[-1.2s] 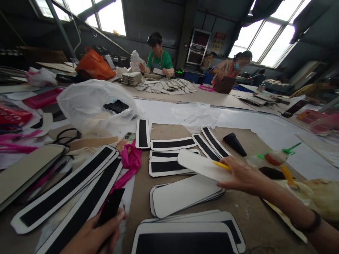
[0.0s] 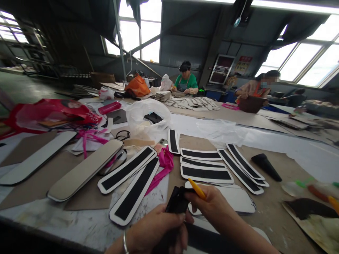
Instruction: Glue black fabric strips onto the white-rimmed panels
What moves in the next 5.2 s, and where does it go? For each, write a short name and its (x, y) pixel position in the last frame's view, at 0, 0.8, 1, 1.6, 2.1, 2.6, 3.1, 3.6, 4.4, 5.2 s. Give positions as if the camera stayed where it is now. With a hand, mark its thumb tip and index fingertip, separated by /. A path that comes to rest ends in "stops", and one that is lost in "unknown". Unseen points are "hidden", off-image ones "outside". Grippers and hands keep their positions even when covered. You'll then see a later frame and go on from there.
yellow-handled glue brush: (199, 191) (229, 196) (229, 198) (238, 193) (276, 181) (222, 218) (204, 181) (201, 183) (199, 184) (197, 185)
bunch of black fabric strips: (174, 210) (172, 204) (174, 207) (174, 212) (163, 194) (184, 202) (177, 179) (179, 179) stops
black fabric strip: (180, 201) (194, 197) (195, 198) (205, 194) (254, 187) (206, 226) (217, 197) (215, 198) (214, 199) (212, 200)
left hand: (187, 214)/(190, 222) (185, 206)/(184, 226) (189, 208)/(187, 230) (185, 208)/(183, 237) (181, 200)/(170, 203) (199, 210)/(192, 218) (190, 184)/(183, 188) (189, 184)/(183, 186) (189, 182)/(183, 192) (192, 183)/(184, 192)
right hand: (186, 194)/(195, 209) (213, 176)/(217, 185) (209, 177)/(215, 186) (224, 168)/(224, 171) (247, 181)/(252, 186) (213, 221)/(217, 231) (203, 190)/(207, 194) (201, 191)/(205, 194) (199, 192)/(201, 195) (198, 192)/(198, 195)

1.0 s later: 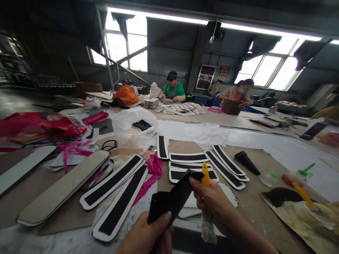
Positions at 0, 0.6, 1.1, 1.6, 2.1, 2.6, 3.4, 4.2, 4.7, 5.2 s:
yellow-handled glue brush: (207, 194) (216, 189) (243, 173) (203, 214) (191, 183) (188, 185) (186, 186) (185, 188) (217, 185) (226, 189)
bunch of black fabric strips: (158, 210) (158, 216) (147, 199) (169, 205) (164, 184) (166, 184) (167, 182) (167, 182) (168, 184) (170, 186)
white rounded panel: (194, 200) (194, 200) (194, 200) (194, 200) (194, 200) (194, 200) (194, 200) (194, 200) (201, 166) (208, 171)
black fabric strip: (177, 198) (187, 193) (227, 181) (188, 225) (202, 196) (201, 197) (200, 199) (199, 200) (199, 193) (198, 196)
left hand: (171, 209)/(172, 232) (168, 209)/(168, 240) (164, 202)/(155, 208) (182, 209)/(177, 220) (176, 187)/(172, 192) (176, 187)/(172, 190) (176, 185)/(171, 196) (178, 186)/(172, 196) (176, 191)/(170, 195) (180, 192)/(173, 195)
right hand: (189, 177)/(196, 184) (203, 167)/(205, 170) (220, 176)/(226, 180) (195, 219)/(199, 228) (189, 191)/(193, 195) (188, 193)/(191, 195) (187, 194)/(189, 197) (186, 194)/(187, 198) (215, 194)/(222, 195) (224, 192)/(226, 195)

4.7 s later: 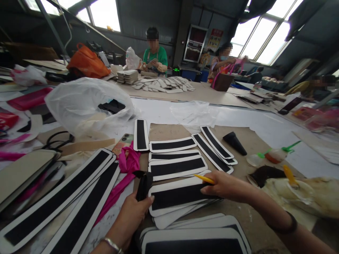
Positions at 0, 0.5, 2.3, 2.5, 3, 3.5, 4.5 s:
yellow-handled glue brush: (206, 180) (214, 178) (240, 200) (244, 212) (263, 241) (265, 247) (256, 228)
bunch of black fabric strips: (144, 188) (147, 190) (109, 207) (105, 217) (105, 234) (106, 253) (116, 234)
white rounded panel: (184, 193) (184, 194) (179, 217) (176, 230) (177, 252) outside (196, 253)
black fabric strip: (184, 194) (183, 194) (179, 215) (176, 228) (177, 251) outside (196, 253)
left hand: (155, 196)/(148, 200) (160, 197)/(150, 201) (132, 216)/(127, 218) (129, 229)/(124, 229) unknown
right hand: (203, 191)/(211, 192) (212, 182)/(214, 184) (219, 201)/(222, 211) (223, 214)/(227, 223) (238, 240)/(241, 253) (239, 242)/outside (245, 224)/(249, 237)

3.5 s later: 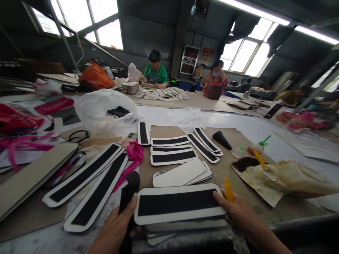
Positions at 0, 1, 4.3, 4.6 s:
bunch of black fabric strips: (129, 193) (132, 190) hidden (148, 168)
white rounded panel: (179, 203) (186, 211) stops
black fabric strip: (179, 202) (186, 211) stops
left hand: (141, 193)/(140, 215) (144, 189)/(133, 211) unknown
right hand: (213, 190)/(219, 203) (224, 193)/(229, 203) unknown

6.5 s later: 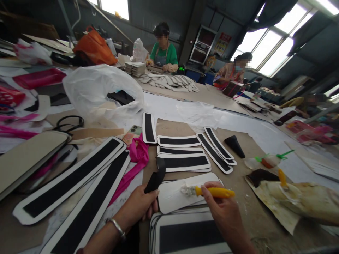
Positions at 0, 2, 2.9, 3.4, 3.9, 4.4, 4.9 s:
yellow-handled glue brush: (208, 191) hidden (239, 181) (247, 175) (261, 181) (181, 183) (175, 183)
bunch of black fabric strips: (155, 179) hidden hidden hidden (149, 188) (151, 189) (152, 187)
black fabric strip: hidden hidden (222, 179) (230, 175) (249, 187) (196, 199) (192, 197)

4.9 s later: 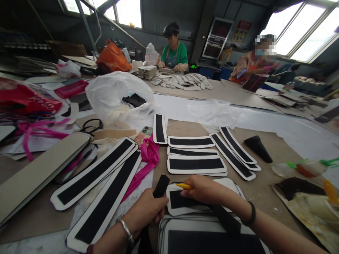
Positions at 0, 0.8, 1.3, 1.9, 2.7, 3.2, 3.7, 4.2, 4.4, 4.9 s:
yellow-handled glue brush: (185, 186) (235, 186) (230, 185) (241, 185) (278, 200) outside (299, 223) (209, 193) (224, 194) (255, 202)
bunch of black fabric strips: (161, 188) (164, 188) (165, 188) (161, 187) (141, 193) (147, 224) (156, 191) (165, 185) (164, 186) (162, 186)
white rounded panel: (200, 198) (202, 197) (198, 199) (197, 197) (203, 198) (212, 242) (204, 245) stops
black fabric strip: (204, 203) (202, 197) (198, 199) (197, 197) (203, 198) (212, 241) (204, 247) stops
left hand: (171, 199)/(166, 204) (175, 197)/(167, 203) (178, 196)/(167, 205) (176, 193)/(163, 208) (163, 199)/(160, 197) (165, 237)/(164, 238) (167, 199)/(159, 209) (172, 200)/(168, 210) (171, 200)/(168, 210) (172, 195)/(167, 209)
right hand: (183, 194)/(187, 197) (233, 189)/(234, 192) (228, 189)/(231, 190) (238, 184)/(238, 189) (252, 194)/(258, 202) (272, 245)/outside (298, 206)/(267, 204) (198, 187)/(201, 192) (214, 188)/(218, 193) (241, 196)/(244, 200)

